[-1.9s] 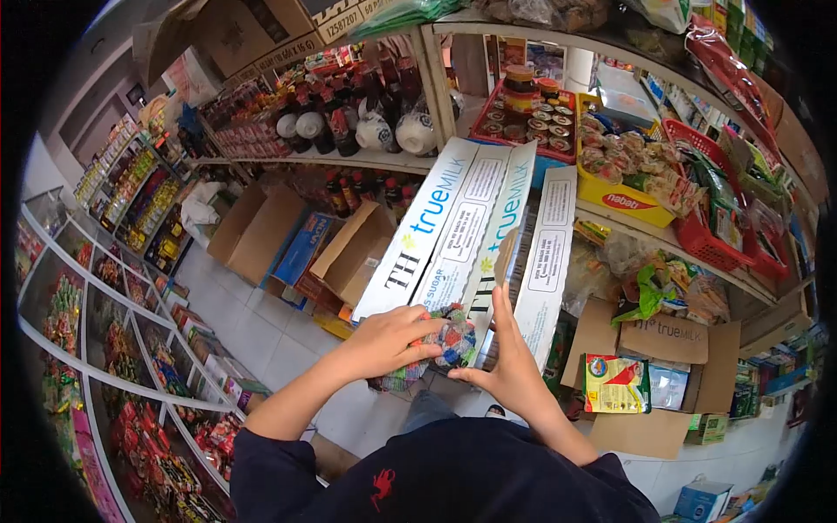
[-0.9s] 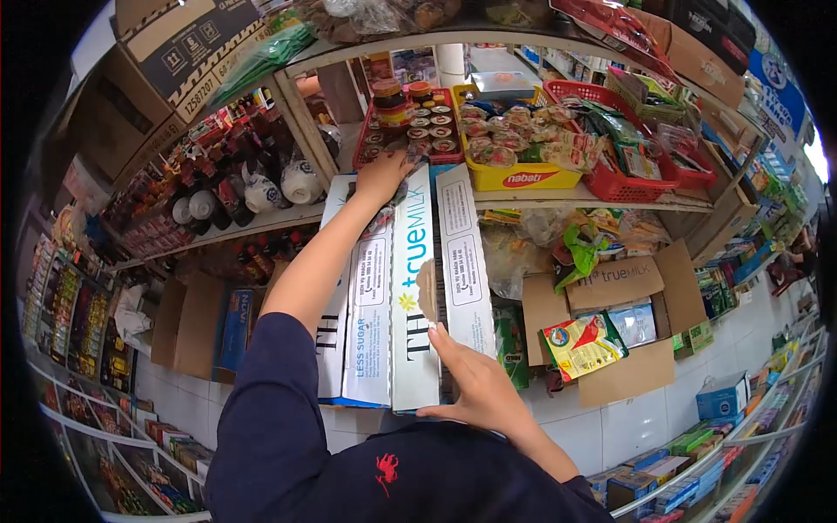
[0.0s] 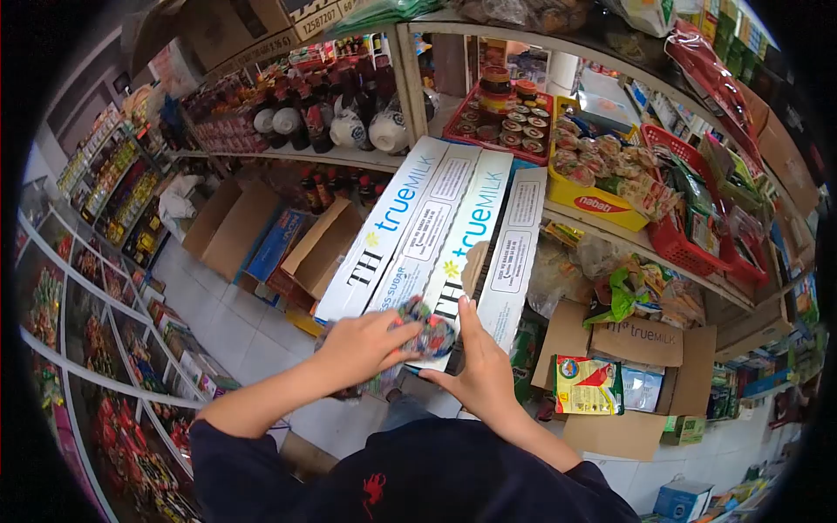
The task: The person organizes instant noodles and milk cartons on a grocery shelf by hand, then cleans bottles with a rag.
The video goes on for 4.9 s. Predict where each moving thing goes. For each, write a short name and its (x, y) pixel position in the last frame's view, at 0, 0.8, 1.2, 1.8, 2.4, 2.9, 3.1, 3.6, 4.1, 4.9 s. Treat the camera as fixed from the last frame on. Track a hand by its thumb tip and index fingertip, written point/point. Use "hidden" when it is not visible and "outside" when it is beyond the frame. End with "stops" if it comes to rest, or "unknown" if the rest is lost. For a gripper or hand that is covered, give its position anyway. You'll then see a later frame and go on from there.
multicolored patterned rag: (421, 333) (473, 162) (401, 336) (354, 384) (488, 431) (493, 367) (511, 348) (519, 327) (525, 282) (547, 169)
TH true milk box with torn flap: (489, 255) (504, 255) (499, 253) (446, 301) (471, 314) (530, 285) (529, 283) (529, 276) (530, 251) (528, 244)
left hand: (414, 355)/(417, 328) (488, 159)/(481, 139) (426, 321)/(413, 295) (362, 374)/(366, 346) (419, 448)/(434, 433) (499, 359)/(495, 334) (500, 352)/(493, 324) (470, 352)/(465, 334) (484, 354)/(481, 337) (493, 358)/(493, 343)
right hand: (426, 374)/(462, 299) (430, 373)/(477, 297) (424, 375)/(475, 293) (357, 362)/(382, 306) (488, 444)/(524, 417) (495, 374)/(505, 354) (507, 370)/(521, 338) (519, 326)/(525, 312) (524, 283)/(527, 276) (548, 174)/(557, 159)

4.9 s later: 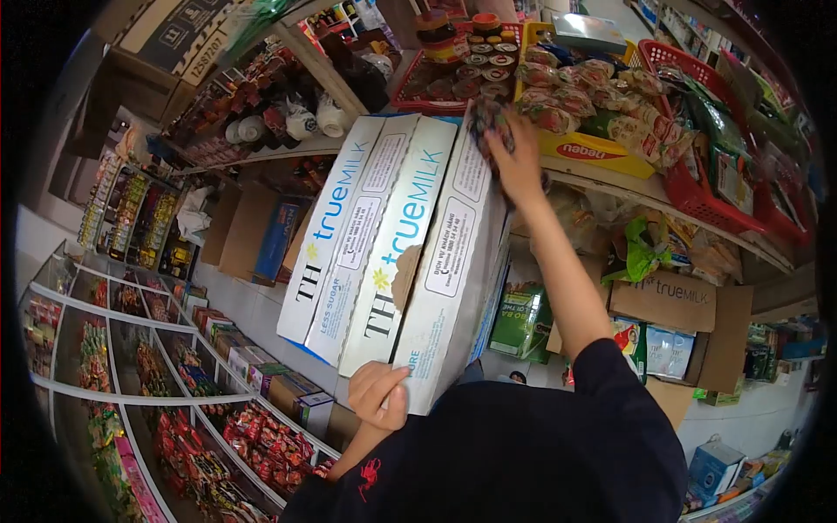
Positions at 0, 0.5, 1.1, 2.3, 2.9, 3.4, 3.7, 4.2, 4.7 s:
multicolored patterned rag: (489, 127) (418, 315) (425, 326) (264, 429) (214, 354) (179, 311) (169, 293) (173, 269) (169, 257)
TH true milk box with torn flap: (432, 255) (395, 280) (383, 352) (251, 418) (251, 418) hidden hidden hidden hidden
left hand: (403, 385)/(404, 369) (399, 407)/(393, 370) (393, 412)/(392, 369) (271, 436)/(276, 435) (198, 356)/(201, 355) (172, 319)/(173, 318) (167, 301)/(169, 301) (170, 268)/(172, 271) (165, 264)/(166, 266)
right hand: (489, 135)/(503, 110) (432, 339)/(419, 317) (440, 336)/(424, 314) (254, 424)/(247, 418) (228, 344)/(223, 338) (182, 311)/(181, 310) (168, 288)/(167, 287) (204, 227)/(206, 226) (227, 179)/(234, 171)

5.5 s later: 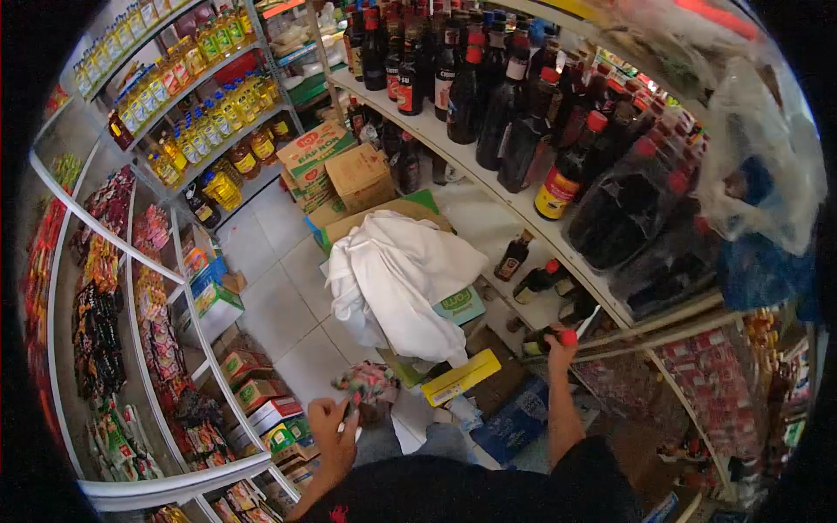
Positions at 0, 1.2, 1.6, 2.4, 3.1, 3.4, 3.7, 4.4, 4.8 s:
multicolored patterned rag: (368, 390) (508, 446) (461, 387) (432, 449) (427, 454) (411, 429) (416, 441) (430, 434) (475, 412)
dark sauce bottle with red cap and yellow-red label: (545, 341) (462, 443) (487, 445) (476, 472) (463, 481) (472, 469) (488, 469) (493, 488) (508, 483)
left hand: (355, 416)/(345, 402) (505, 439)/(521, 419) (486, 410)/(492, 405) (475, 421)/(509, 416) (443, 352)/(472, 388) (442, 346)/(471, 385) (472, 352)/(482, 400) (518, 464)/(539, 452) (502, 424)/(528, 413)
right hand: (548, 333)/(555, 329) (459, 429)/(468, 418) (493, 432)/(502, 437) (460, 480)/(474, 477) (504, 513)/(557, 493) outside/(558, 515) outside (495, 512)/(507, 497) (499, 504)/(516, 496)

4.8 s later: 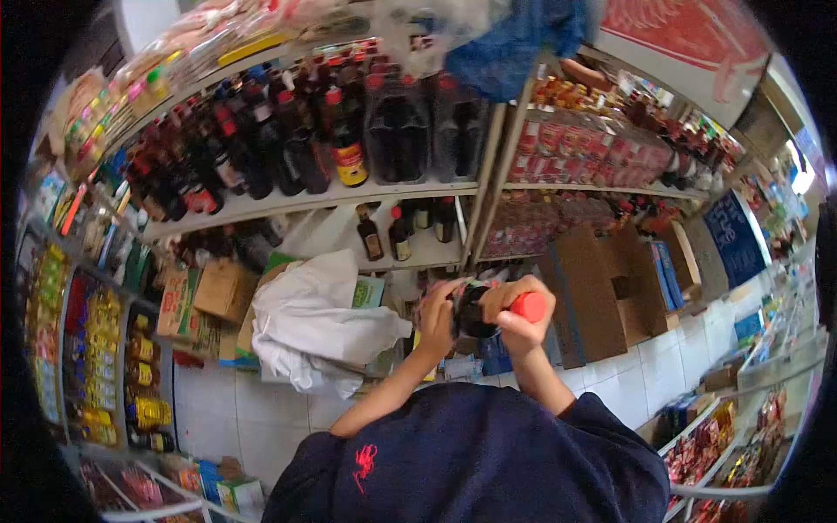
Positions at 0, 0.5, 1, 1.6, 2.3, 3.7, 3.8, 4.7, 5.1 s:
multicolored patterned rag: (429, 314) (482, 299) (463, 349) (358, 351) (412, 367) (472, 303) (451, 312) (457, 351) (420, 349)
dark sauce bottle with red cap and yellow-red label: (487, 310) (483, 322) (498, 301) (467, 348) (451, 350) (430, 320) (418, 312) (388, 311) (366, 303)
left hand: (449, 299)/(460, 281) (452, 303)/(466, 291) (404, 290)/(438, 282) (445, 321)/(469, 316) (427, 299)/(438, 314) (438, 307)/(437, 295) (423, 297)/(422, 283) (371, 283)/(359, 275) (344, 291)/(326, 288)
right hand: (493, 318)/(499, 308) (464, 349)/(482, 338) (554, 298)/(557, 271) (559, 344)/(558, 342) (495, 386)/(510, 370) (440, 270)/(430, 293) (452, 280)/(417, 262) (399, 264)/(382, 275) (440, 269)/(407, 277)

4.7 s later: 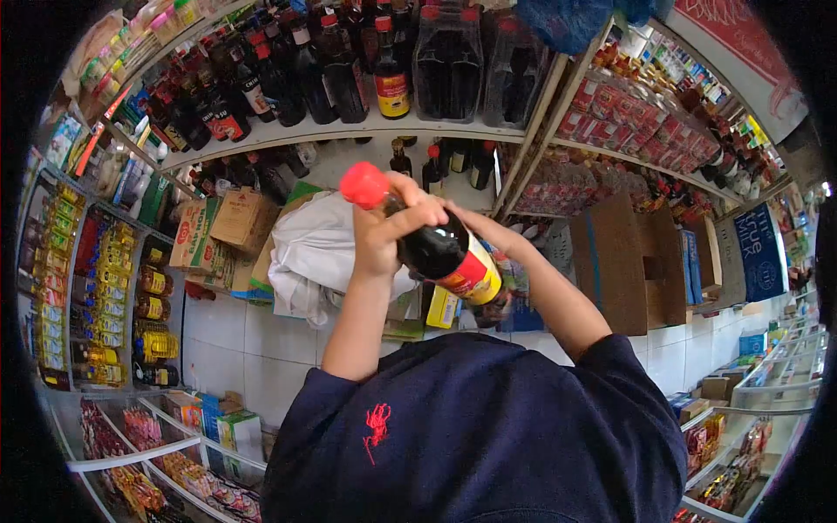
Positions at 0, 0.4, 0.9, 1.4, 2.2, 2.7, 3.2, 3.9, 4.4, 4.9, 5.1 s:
multicolored patterned rag: (497, 301) (452, 294) (468, 297) (475, 265) (475, 292) (498, 288) (512, 296) (540, 339) (542, 307) (526, 265) (480, 269)
dark sauce bottle with red cap and yellow-red label: (438, 246) (416, 233) (471, 265) (468, 241) (477, 231) (529, 235) (490, 213) (467, 177) stops
left hand: (423, 212)/(409, 201) (391, 217)/(370, 212) (497, 256)/(486, 247) (489, 221)/(475, 218) (490, 238)/(475, 231) (537, 235)/(538, 220) (491, 201)/(485, 197) (470, 169)/(464, 166) (473, 163)/(456, 161) (522, 282)/(517, 250) (475, 272)/(467, 256)
right hand: (448, 197)/(424, 208) (484, 211)/(448, 216) (494, 235)/(472, 225) (457, 264)/(476, 209) (497, 229)/(470, 232) (524, 247)/(510, 245) (534, 278)/(522, 285) (561, 325)/(552, 333) (557, 292)/(550, 302) (538, 243)/(534, 247) (586, 171)/(589, 178)

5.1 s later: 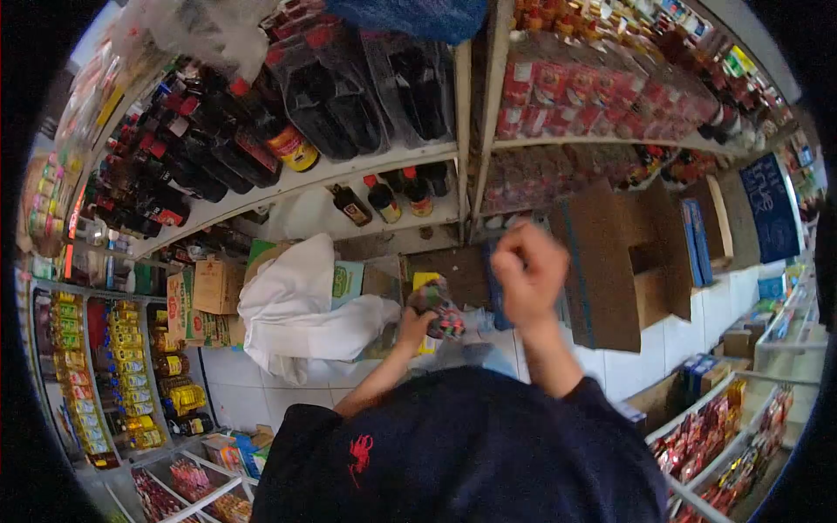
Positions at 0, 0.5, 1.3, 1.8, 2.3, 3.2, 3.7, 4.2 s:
multicolored patterned rag: (438, 311) (368, 344) (355, 349) (350, 357) (358, 423) (376, 419) (334, 348) (315, 355)
dark sauce bottle with red cap and pale label: (382, 199) (382, 199) (382, 199) (382, 199) (382, 200) (394, 218) (393, 327) (366, 357)
left hand: (431, 317)/(423, 297) (358, 348)/(348, 333) (342, 355)/(332, 340) (338, 366)/(329, 358) (352, 437)/(342, 430) (358, 429)/(354, 415) (400, 345)/(357, 315) (351, 381)/(324, 353)
right hand: (497, 254)/(506, 260) outside outside (287, 355)/(339, 340) (376, 202)/(379, 180) (372, 212)/(379, 207) (349, 364)/(357, 345) (316, 492)/(319, 451)

